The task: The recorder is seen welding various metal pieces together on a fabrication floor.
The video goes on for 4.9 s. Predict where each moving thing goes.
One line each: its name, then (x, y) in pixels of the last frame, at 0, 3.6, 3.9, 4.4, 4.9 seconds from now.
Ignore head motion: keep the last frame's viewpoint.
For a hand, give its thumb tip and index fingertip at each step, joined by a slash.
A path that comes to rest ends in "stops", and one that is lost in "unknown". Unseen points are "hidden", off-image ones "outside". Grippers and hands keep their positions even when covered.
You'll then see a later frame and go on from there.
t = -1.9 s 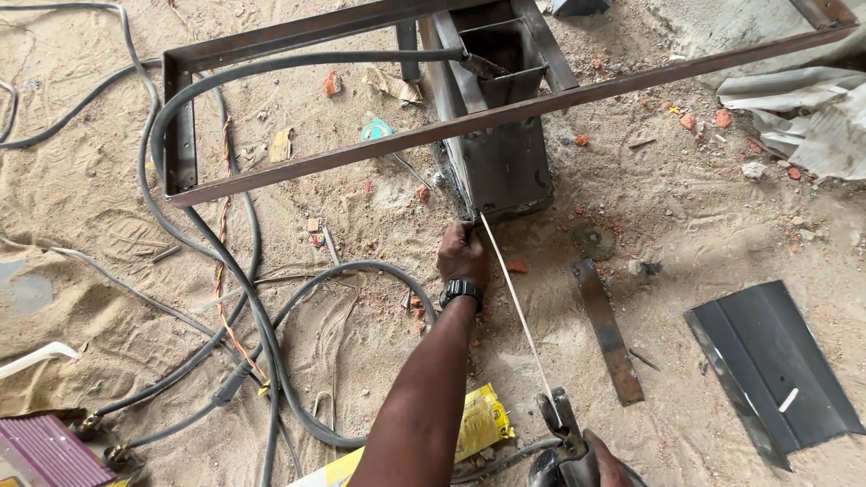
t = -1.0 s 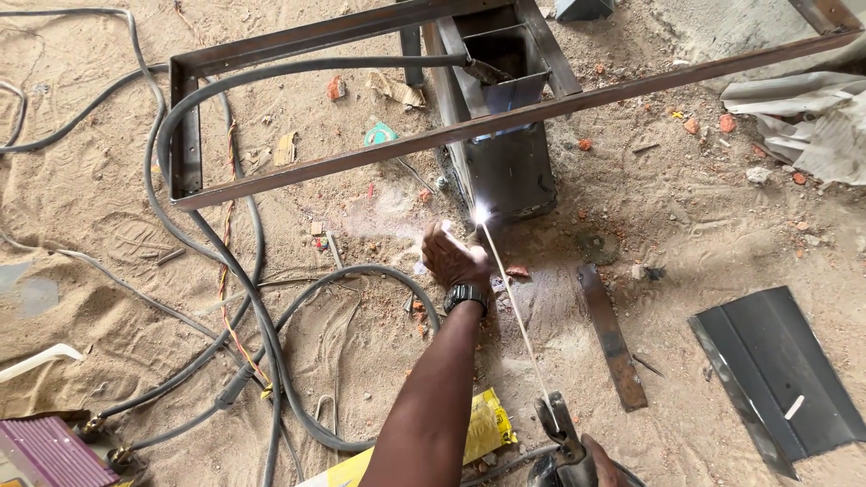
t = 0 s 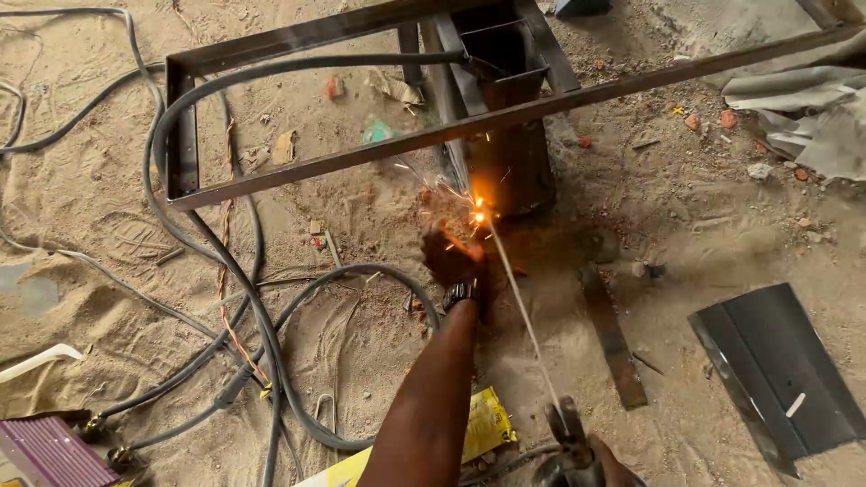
black electrode holder with welding rod: (575, 449) outside outside (715, 356) (743, 361)
dark bent metal sheet: (778, 375) (778, 375) (778, 375) (778, 375) (724, 346)
left hand: (472, 236)/(440, 220) outside (765, 134)/(763, 121) (789, 356)/(749, 364) (747, 373)/(701, 383)
right hand: (578, 473)/(590, 428) outside outside/(841, 327) (714, 440)/(692, 402) unknown

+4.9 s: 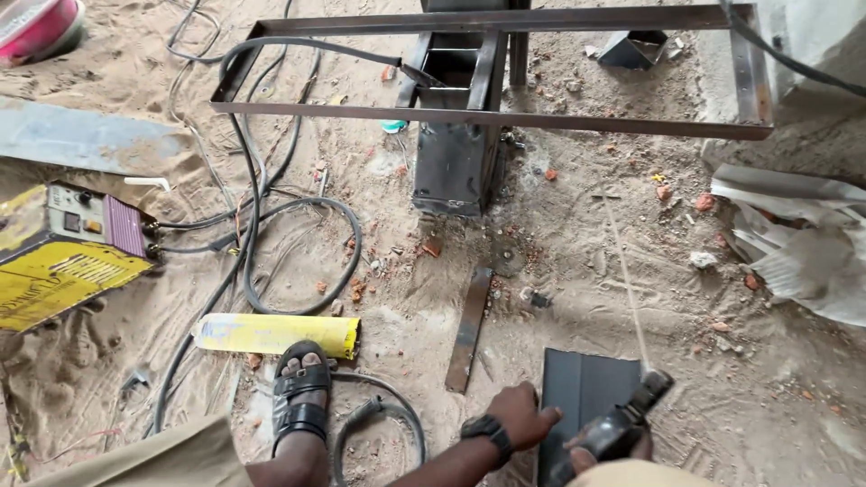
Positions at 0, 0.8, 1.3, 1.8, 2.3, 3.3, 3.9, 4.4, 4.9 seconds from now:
black electrode holder with welding rod: (556, 397) (585, 423) (560, 410) (556, 402) (564, 407) (559, 404) stops
dark bent metal sheet: (590, 403) (710, 424) stops
left hand: (556, 409)/(531, 403) (567, 391)/(578, 398) (549, 386)/(558, 397) (543, 383)/(558, 403) (551, 386)/(564, 403) (546, 386)/(562, 404) stops

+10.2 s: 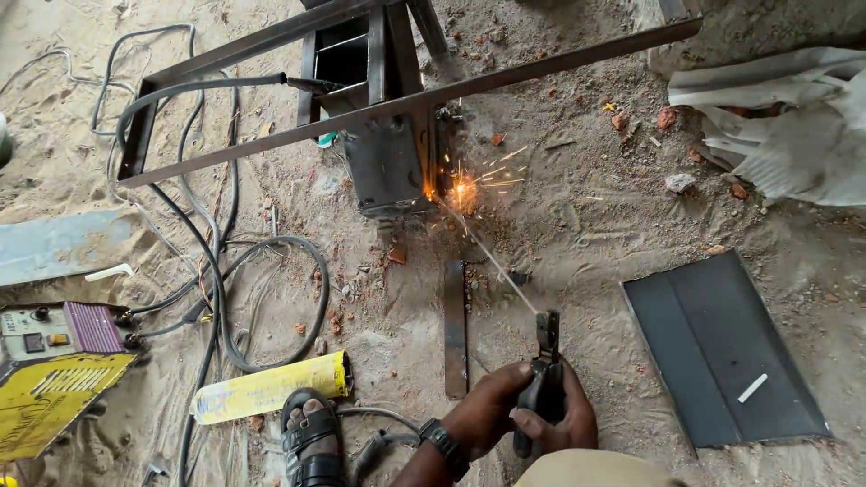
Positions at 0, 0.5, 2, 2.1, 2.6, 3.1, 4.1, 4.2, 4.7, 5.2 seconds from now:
black electrode holder with welding rod: (543, 381) (541, 379) (541, 379) (540, 379) (538, 378) (537, 380) (557, 377) (559, 375) (552, 370) (544, 366)
left hand: (522, 368)/(541, 375) (520, 366)/(540, 375) (518, 365)/(537, 377) (519, 365)/(539, 379) (516, 364)/(541, 377) (514, 365)/(538, 378) (520, 389)/(511, 379) (523, 384)/(514, 367) (552, 379)/(554, 365) (548, 376)/(550, 359)
right hand: (523, 411)/(533, 360) (522, 411)/(531, 362) (521, 409)/(533, 360) (522, 408)/(532, 360) (519, 407)/(533, 359) (517, 409)/(529, 363) (537, 404)/(549, 367) (539, 401)/(551, 368) (534, 404)/(541, 354) (527, 396)/(537, 349)

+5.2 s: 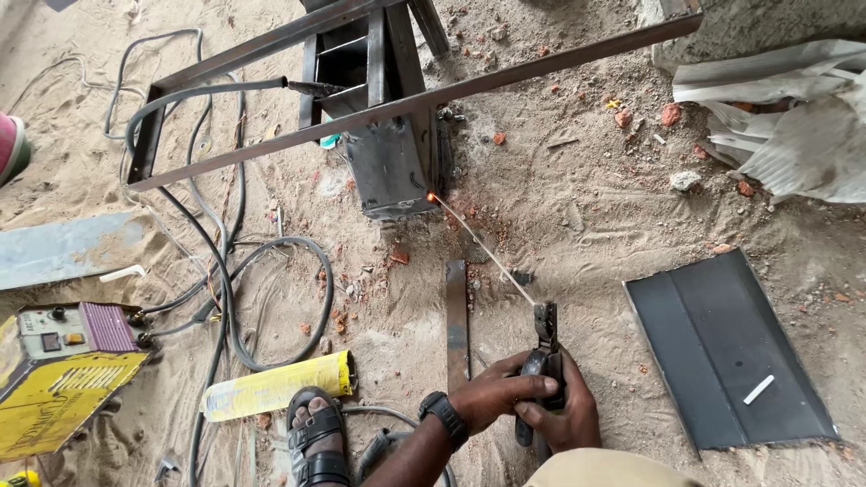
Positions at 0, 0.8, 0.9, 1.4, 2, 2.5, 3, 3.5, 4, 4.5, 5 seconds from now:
left hand: (547, 381)/(551, 363) (543, 378)/(550, 366) (539, 374)/(548, 359) (540, 371)/(549, 358) (541, 372)/(546, 364) (540, 372)/(550, 370) (541, 370)/(549, 362) stops

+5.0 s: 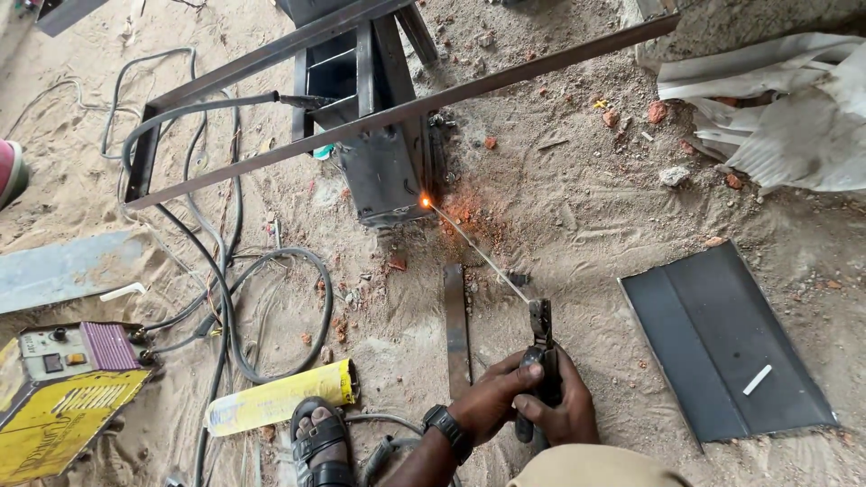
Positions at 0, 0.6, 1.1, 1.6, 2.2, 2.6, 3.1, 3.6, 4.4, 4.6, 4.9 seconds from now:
black electrode holder with welding rod: (540, 367) (538, 368) (540, 367) (540, 368) (541, 367) (540, 367) (538, 366) (539, 367) (533, 365) (545, 358) (553, 342)
left hand: (536, 365)/(547, 359) (533, 366)/(548, 359) (536, 367)/(548, 365) (537, 370)/(549, 371) (536, 365)/(549, 363) (534, 364)/(548, 364) (533, 367)/(543, 368) (535, 363)/(550, 361) (505, 348)/(520, 353) (479, 348)/(452, 336) (475, 357)/(448, 352)
right hand: (525, 399)/(532, 351) (524, 399)/(530, 352) (525, 399)/(530, 356) (525, 400)/(531, 354) (523, 399)/(531, 356) (522, 399)/(532, 348) (523, 397)/(527, 349) (523, 398)/(531, 353) (515, 394)/(531, 349) (520, 394)/(537, 342) (527, 378)/(552, 322)

